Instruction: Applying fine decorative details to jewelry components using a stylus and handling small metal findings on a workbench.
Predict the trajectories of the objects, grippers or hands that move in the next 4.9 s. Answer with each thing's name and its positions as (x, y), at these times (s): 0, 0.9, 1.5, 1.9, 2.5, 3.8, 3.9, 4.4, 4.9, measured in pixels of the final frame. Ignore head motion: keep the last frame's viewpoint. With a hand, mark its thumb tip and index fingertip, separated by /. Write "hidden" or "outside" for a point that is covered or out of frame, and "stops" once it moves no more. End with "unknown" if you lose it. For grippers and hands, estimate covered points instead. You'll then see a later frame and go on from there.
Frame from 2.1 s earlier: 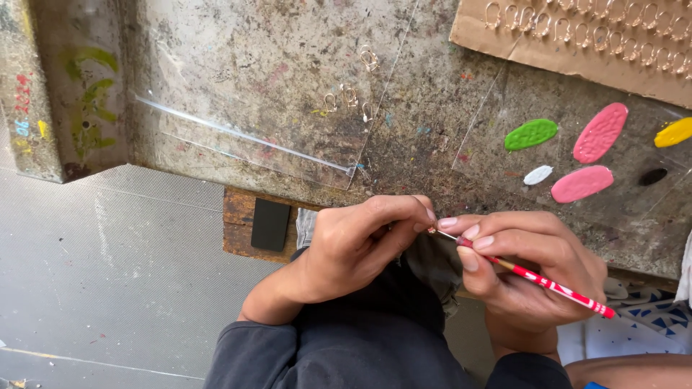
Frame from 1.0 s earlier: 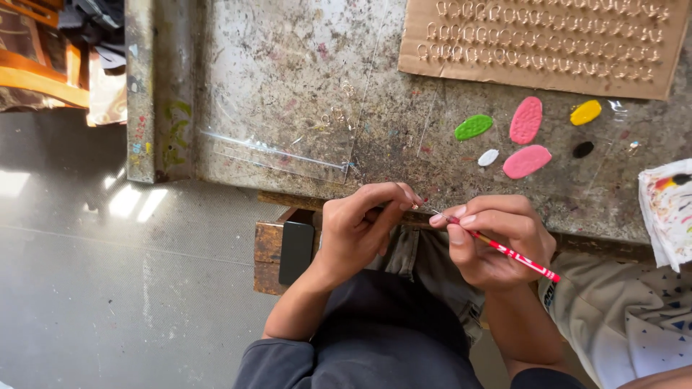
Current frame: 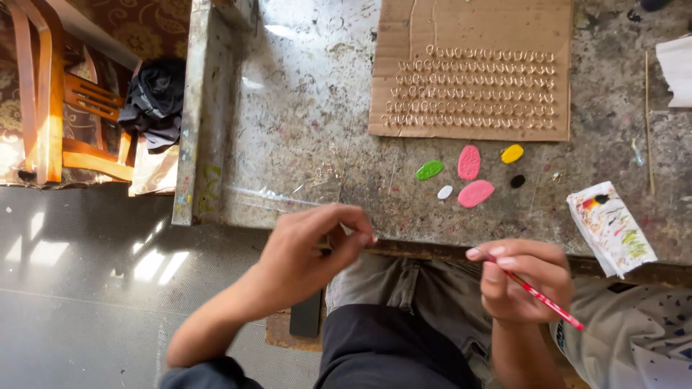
red fine-tipped stylus: (530, 290) (546, 277) (544, 276) (547, 275) (547, 275) (545, 276) (547, 279) (578, 281) (586, 258)
small gold earring clip: (374, 239) (419, 54) stops
small gold earring clip: hidden hidden hidden hidden hidden hidden (372, 183) (397, 217) (422, 252)
left hand: (365, 236)/(367, 234) (407, 45)/(416, 50) (409, 46)/(418, 50) (348, 37)/(390, 10) (336, 175)/(332, 148) (374, 190)/(369, 186) (370, 184)/(370, 186) (385, 209)/(396, 210) (418, 248)/(419, 246)
right hand: (493, 266)/(506, 266) (519, 247)/(533, 253) (519, 246)/(532, 252) (525, 244)/(540, 252) (523, 245)/(539, 249) (524, 247)/(541, 252) (526, 249)/(542, 254) (563, 249)/(570, 260) (589, 231)/(589, 268)

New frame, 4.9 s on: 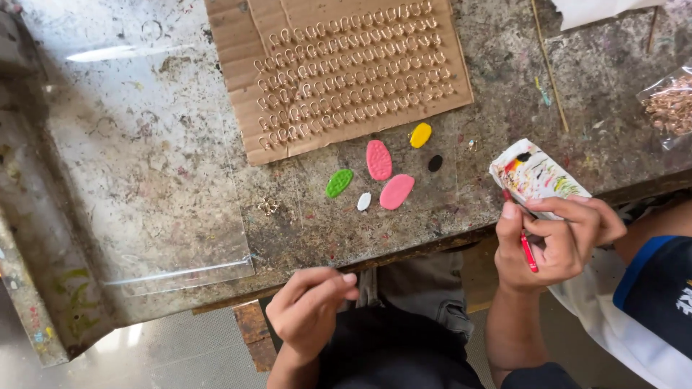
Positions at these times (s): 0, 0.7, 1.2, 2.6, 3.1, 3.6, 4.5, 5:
red fine-tipped stylus: (520, 229) (469, 218) (472, 218) (441, 202) (424, 196) (423, 197) (381, 282) (374, 282)
small gold earring clip: (356, 283) (338, 277) (336, 273) (334, 273) (336, 280) (332, 272) (319, 273) (317, 274)
left hand: (350, 279)/(350, 279) (325, 278)/(331, 280) (325, 272)/(326, 276) (323, 274)/(321, 276) (328, 277)/(324, 281) (330, 276)/(322, 277) (312, 275)/(313, 274) (311, 275)/(310, 274)
right hand: (516, 203)/(525, 235) (441, 199)/(458, 200) (449, 203)/(466, 204) (412, 186)/(424, 187) (398, 180)/(409, 184) (398, 184)/(408, 185) (342, 276)/(352, 276) (337, 275)/(343, 275)

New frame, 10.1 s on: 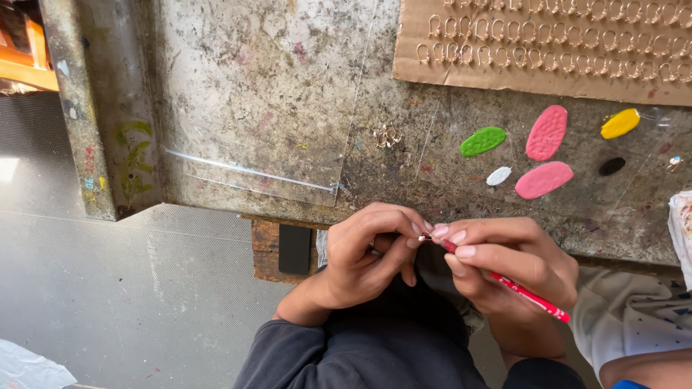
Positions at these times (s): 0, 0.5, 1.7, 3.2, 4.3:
red fine-tipped stylus: (498, 277) (473, 266) (509, 328) (657, 234) outside
small gold earring clip: (422, 238) (421, 246) (425, 279) (429, 253) (428, 252)
left hand: (413, 234)/(413, 235) (417, 245)/(414, 245) (427, 270)/(426, 266) (420, 241)/(419, 244) (419, 243)/(421, 244)
right hand: (449, 257)/(461, 254) (437, 239)/(431, 239) (498, 339)/(461, 289) (615, 205)/(624, 209) (680, 208)/(680, 206)

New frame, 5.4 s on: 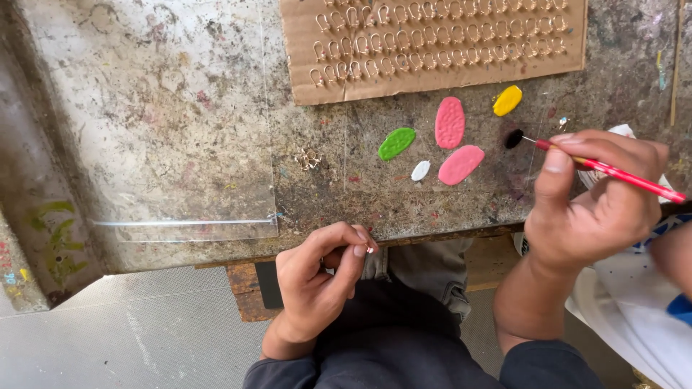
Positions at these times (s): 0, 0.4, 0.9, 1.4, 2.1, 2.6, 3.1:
red fine-tipped stylus: (605, 169) (485, 256) (436, 271) (435, 272) (438, 272) (431, 275) (426, 276)
small gold earring clip: (370, 250) (358, 242) (361, 246) stops
left hand: (360, 243)/(361, 245) (344, 240)/(349, 238) (351, 246)/(354, 239) stops
right hand: (566, 144)/(566, 147) (435, 256)/(447, 252) (387, 257)/(399, 258) (388, 258)/(396, 257) (399, 268)/(401, 253) (387, 264)/(397, 260) (381, 262)/(393, 261)

